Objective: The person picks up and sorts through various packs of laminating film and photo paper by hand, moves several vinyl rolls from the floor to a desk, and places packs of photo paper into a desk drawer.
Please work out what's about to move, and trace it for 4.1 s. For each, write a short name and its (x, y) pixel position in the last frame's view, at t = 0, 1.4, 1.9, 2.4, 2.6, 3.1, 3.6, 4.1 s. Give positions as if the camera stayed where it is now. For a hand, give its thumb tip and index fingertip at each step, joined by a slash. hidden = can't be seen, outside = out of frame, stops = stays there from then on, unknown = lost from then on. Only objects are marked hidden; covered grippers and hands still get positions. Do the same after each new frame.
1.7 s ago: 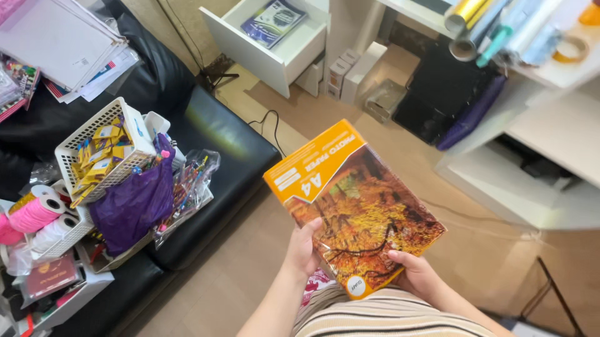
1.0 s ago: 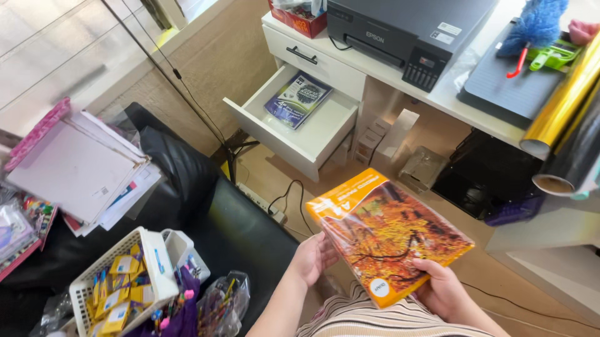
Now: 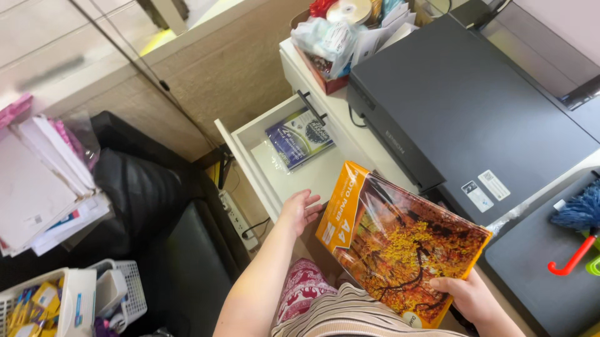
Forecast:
orange A4 photo paper pack: (401, 243) (318, 154) (284, 133) (255, 115) (247, 106) (220, 82) (210, 68) (238, 82)
white top drawer with black handle: (323, 122) (313, 113) (284, 119) (265, 129) (264, 128) (264, 125) (264, 125) (269, 132)
left hand: (309, 196)/(311, 196) (310, 126)/(314, 131) (266, 148)/(269, 153) (230, 172)/(229, 177) (228, 173)/(229, 177) (254, 181)/(260, 189) (240, 146)/(243, 155) (240, 133)/(242, 128)
right hand: (434, 286)/(429, 262) (347, 278)/(365, 267) unknown

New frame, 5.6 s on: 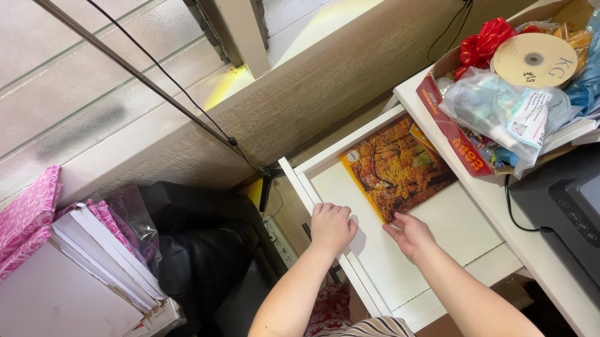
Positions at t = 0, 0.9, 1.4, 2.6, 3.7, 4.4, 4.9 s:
orange A4 photo paper pack: (398, 168) (432, 182) (432, 182) hidden hidden hidden hidden
white top drawer with black handle: (398, 220) (401, 215) (419, 206) (455, 196) hidden hidden hidden
left hand: (351, 225)/(349, 220) (354, 225)/(354, 222) (313, 259)/(316, 249) (316, 331)/(313, 322) outside/(461, 326) outside outside
right hand: (398, 218)/(402, 219) (365, 310)/(366, 268) (404, 284)/(422, 242) (457, 327)/(462, 303) outside outside outside

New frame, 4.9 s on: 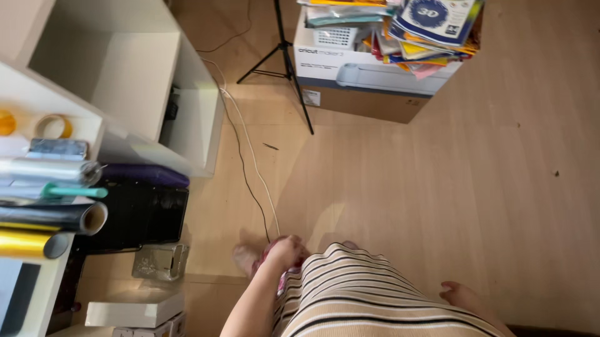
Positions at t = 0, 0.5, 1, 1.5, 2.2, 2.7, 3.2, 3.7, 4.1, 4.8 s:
blue Quaff 3D laminating film packs: (434, 19) (434, 19) (434, 19) (429, 15) (469, 20) (458, 24) (459, 21) (464, 15) (458, 22) (450, 47)
pair of orange A4 photo paper packs: (472, 33) (472, 33) (472, 33) (472, 33) (472, 33) (472, 33) (472, 33) (472, 33) (472, 33) (446, 7)
left hand: (301, 253)/(301, 246) (320, 236)/(318, 234) (413, 110)/(414, 101) (449, 61)/(444, 46) (525, 36)/(514, 35) (458, 53)/(436, 51) (478, 42)/(470, 42) (510, 18)/(490, 18) (477, 33)/(450, 48) (477, 57)/(464, 61)
right hand: (438, 299)/(439, 291) (446, 247)/(442, 240) (510, 239)/(500, 243) outside/(595, 181) (519, 11)/(508, 26) (504, 16)/(494, 17) (501, 11)/(491, 18) (507, 4)/(495, 13) (505, 8)/(489, 15) (489, 21)/(468, 19)

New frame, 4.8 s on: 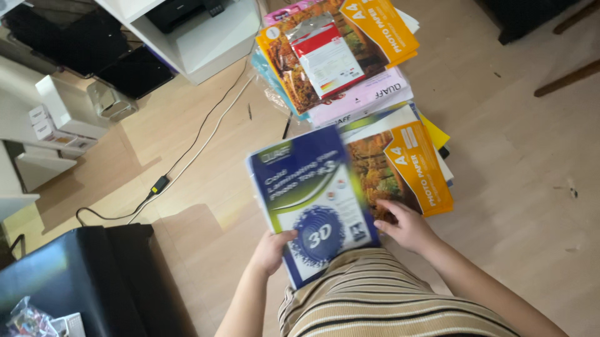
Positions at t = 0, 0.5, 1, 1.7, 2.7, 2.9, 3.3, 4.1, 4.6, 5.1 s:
blue Quaff 3D laminating film packs: (312, 204) (241, 236) (223, 241) (242, 301) (340, 229) (329, 237) (330, 236) (263, 295) hidden hidden
pair of orange A4 photo paper packs: (394, 173) (363, 190) (356, 194) (365, 223) (368, 302) (356, 287) (349, 250) (186, 315) outside outside
left hand: (298, 238)/(300, 227) (240, 268)/(240, 252) (230, 272)/(224, 254) (254, 321)/(247, 303) (359, 233)/(357, 230) (343, 237)/(343, 234) (339, 234)/(337, 241) (245, 265)/(251, 265) (182, 305)/(190, 298) (105, 238)/(117, 236)
right hand: (375, 230)/(379, 205) (403, 222)/(384, 209) (388, 220)/(380, 202) (391, 225)/(385, 211) (374, 249)/(366, 233) (369, 251)/(351, 236) (383, 189)/(388, 166) (294, 236)/(304, 229) (195, 252)/(205, 241) (132, 183)/(139, 176)

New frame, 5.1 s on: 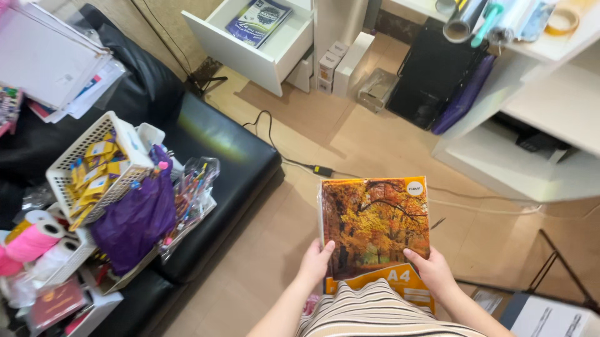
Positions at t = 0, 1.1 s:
pair of orange A4 photo paper packs: (376, 242) (334, 19)
left hand: (333, 251)/(332, 250) (295, 22)/(296, 26)
right hand: (407, 260)/(408, 252) (362, 39)/(362, 36)

